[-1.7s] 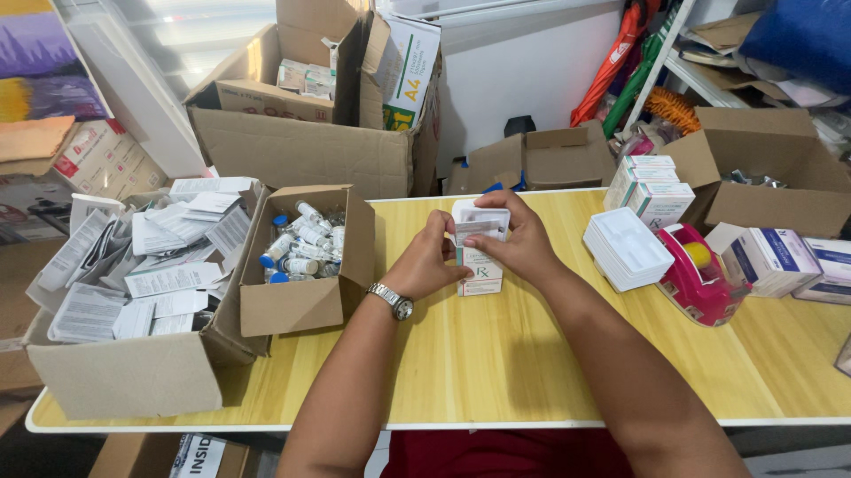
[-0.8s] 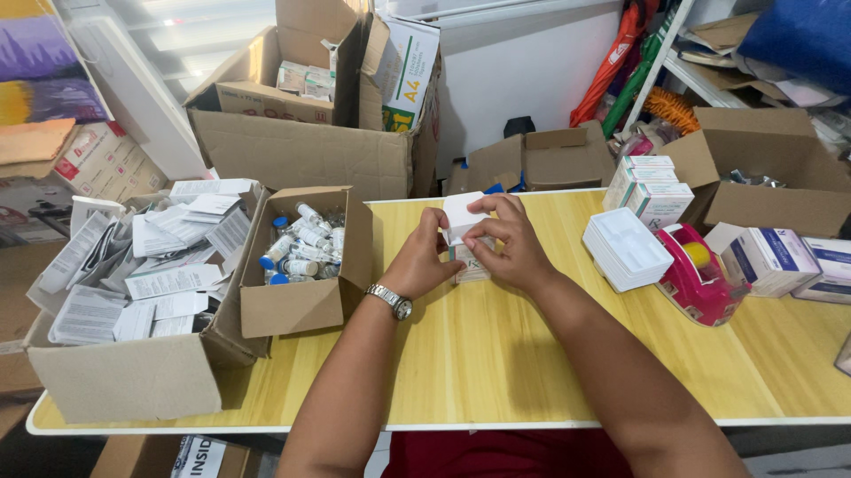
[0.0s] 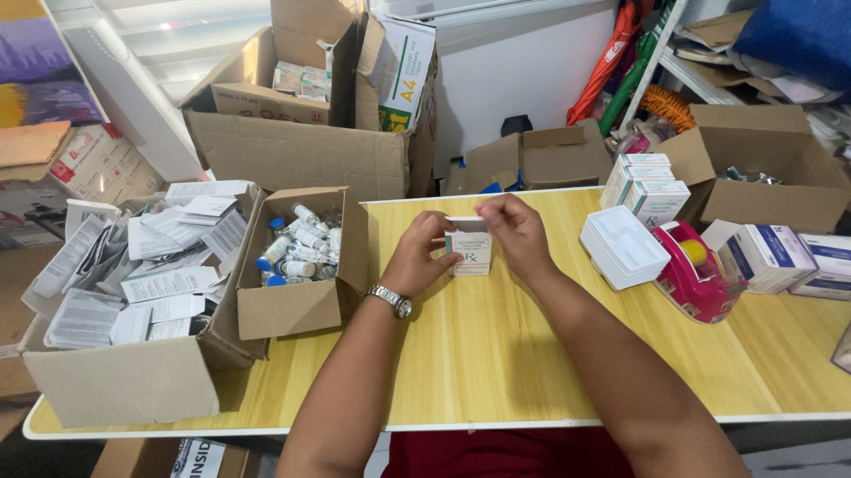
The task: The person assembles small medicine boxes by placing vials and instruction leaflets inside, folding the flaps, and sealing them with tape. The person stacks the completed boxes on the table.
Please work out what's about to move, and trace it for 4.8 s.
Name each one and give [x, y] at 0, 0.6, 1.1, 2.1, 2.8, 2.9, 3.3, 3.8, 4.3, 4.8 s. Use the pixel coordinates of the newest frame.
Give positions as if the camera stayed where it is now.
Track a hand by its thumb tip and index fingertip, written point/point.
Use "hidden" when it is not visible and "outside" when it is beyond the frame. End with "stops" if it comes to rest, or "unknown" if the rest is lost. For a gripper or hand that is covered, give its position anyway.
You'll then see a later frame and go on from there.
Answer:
white Rx medicine box: [469, 248] [469, 253] [467, 253] [463, 242] [460, 236] [460, 236] [460, 236] [477, 240] [478, 242] [503, 255]
left hand: [461, 258]/[453, 232] [446, 230]/[456, 223] [444, 230]/[452, 228] [486, 271]/[447, 215] [477, 262]/[441, 212] [478, 260]/[440, 212] [479, 257]/[439, 212] [474, 252]/[462, 214] [464, 243]/[465, 228] [484, 259]/[486, 242]
right hand: [485, 213]/[478, 213] [470, 232]/[472, 222] [488, 232]/[476, 227] [475, 238]/[473, 230] [469, 239]/[470, 220] [467, 242]/[470, 224] [468, 246]/[470, 233] [487, 233]/[490, 224] [482, 230]/[489, 226] [757, 248]/[753, 243]

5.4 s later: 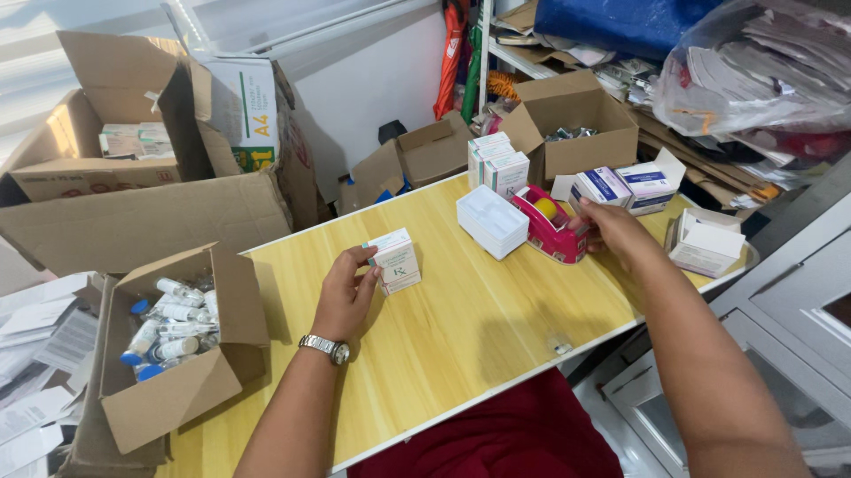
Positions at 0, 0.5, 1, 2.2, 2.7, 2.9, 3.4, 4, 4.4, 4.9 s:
strip of clear tape: hidden hidden hidden hidden hidden hidden hidden [561, 214] [573, 222] [571, 230]
right hand: [586, 201]/[575, 229] [576, 246]/[576, 231] [556, 253]/[572, 232] [568, 208]/[566, 219] [576, 199]/[572, 205] [578, 198]/[574, 203] [579, 206]/[570, 210] [583, 206]/[571, 212] [584, 217]/[585, 223] [587, 232]/[585, 232]

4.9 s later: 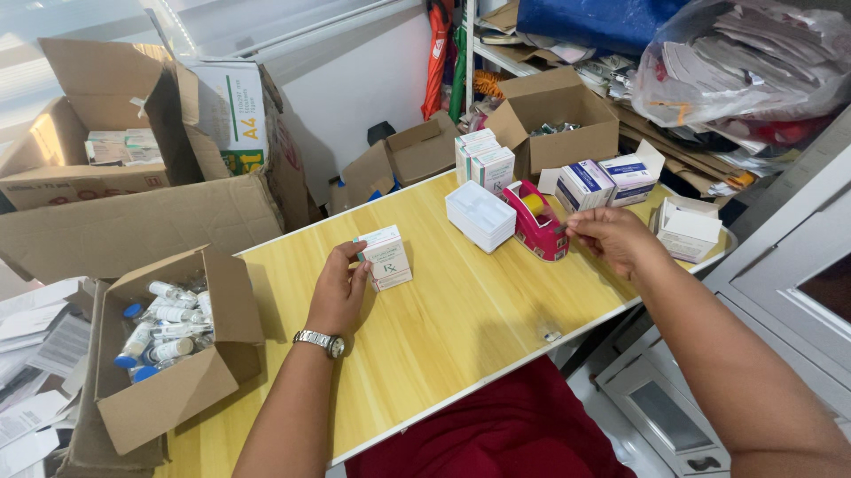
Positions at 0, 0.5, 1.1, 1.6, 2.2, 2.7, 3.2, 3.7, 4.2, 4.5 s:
right hand: [574, 224]/[572, 224] [572, 238]/[586, 223] [565, 246]/[581, 229] [476, 298]/[474, 269] [382, 249]/[366, 226] [383, 254]/[368, 236] [385, 247]/[374, 226] [381, 262]/[383, 253] [381, 256]/[385, 249] [377, 255]/[383, 249]

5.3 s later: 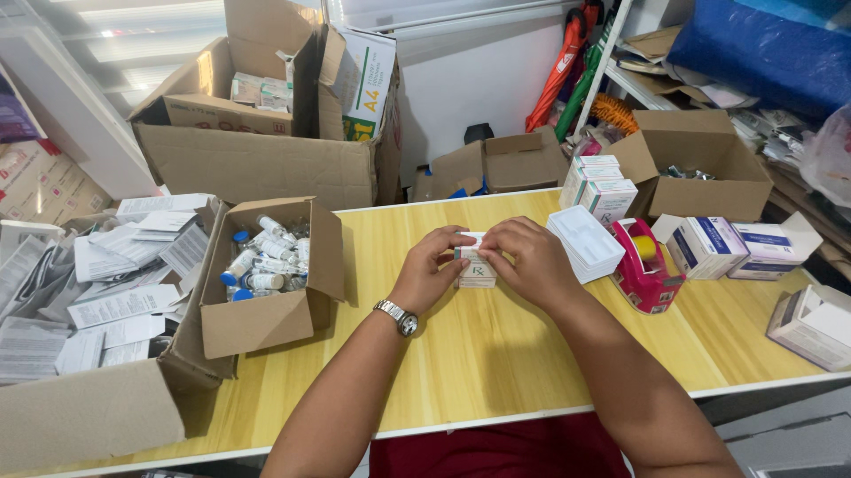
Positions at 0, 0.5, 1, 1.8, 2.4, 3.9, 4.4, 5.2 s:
white Rx medicine box: [475, 260] [474, 261] [481, 261] [485, 265] [572, 211] [543, 180] [538, 166] [607, 136]
left hand: [465, 263]/[473, 242] [478, 256]/[474, 244] [479, 260]/[465, 237] [478, 263]/[477, 245] [550, 430]/[562, 390] [545, 237]/[523, 181] [518, 196]/[507, 171] [572, 187]/[569, 164]
right hand: [480, 253]/[488, 249] [484, 251]/[488, 248] [483, 246]/[492, 227] [486, 246]/[478, 241] [586, 217]/[582, 183] [549, 185]/[538, 162] [565, 171]/[560, 133] [619, 213]/[598, 158]

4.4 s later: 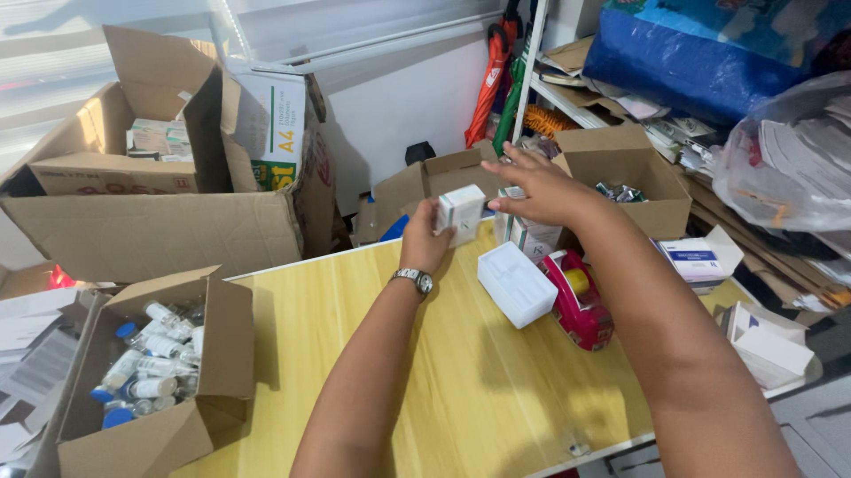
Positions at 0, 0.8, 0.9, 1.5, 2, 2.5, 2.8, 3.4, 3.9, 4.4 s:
white Rx medicine box: [460, 215] [521, 185] [525, 185] [538, 182] [541, 180] [519, 201] stops
stack of white plastic trays: [516, 285] [516, 285] [516, 285] [516, 285] [516, 285] [509, 291] [528, 283] [494, 293] [497, 294] [495, 310]
single white plastic tray: hidden hidden hidden hidden hidden [508, 283] [527, 275] [494, 282] stops
left hand: [454, 231]/[440, 206] [507, 217]/[503, 191] [509, 215]/[506, 193] [506, 188]/[494, 189] [514, 184]/[517, 189] [484, 282]/[463, 253] [468, 320]/[455, 282] [506, 320]/[468, 268] [501, 317]/[476, 272] [491, 313]/[475, 273]
right hand: [494, 208]/[484, 168] [551, 249]/[524, 194] [553, 244]/[530, 202] [570, 232]/[559, 178] [565, 230]/[560, 184] [542, 310]/[534, 303] [545, 312]/[548, 303] [516, 307]/[511, 301] [511, 315]/[518, 303] [506, 304]/[512, 298]

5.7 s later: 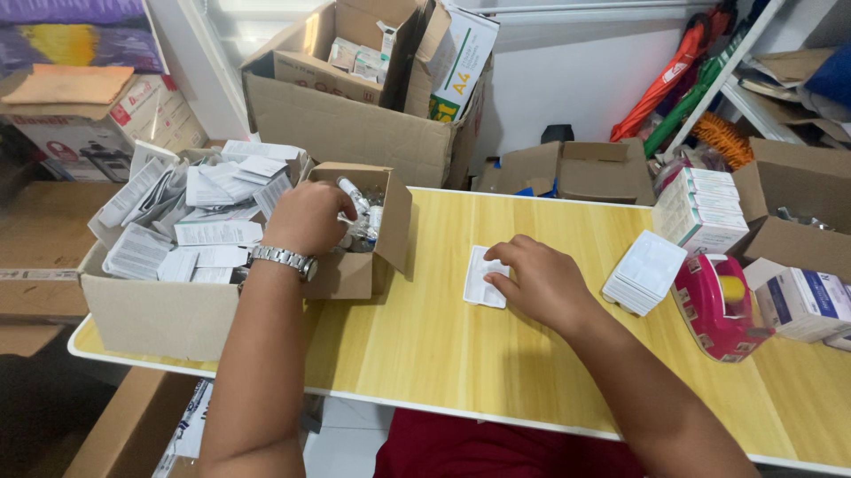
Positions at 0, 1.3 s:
left hand: [338, 222]/[354, 217] [501, 258]/[495, 234]
right hand: [491, 278]/[492, 264] [501, 320]/[506, 241]

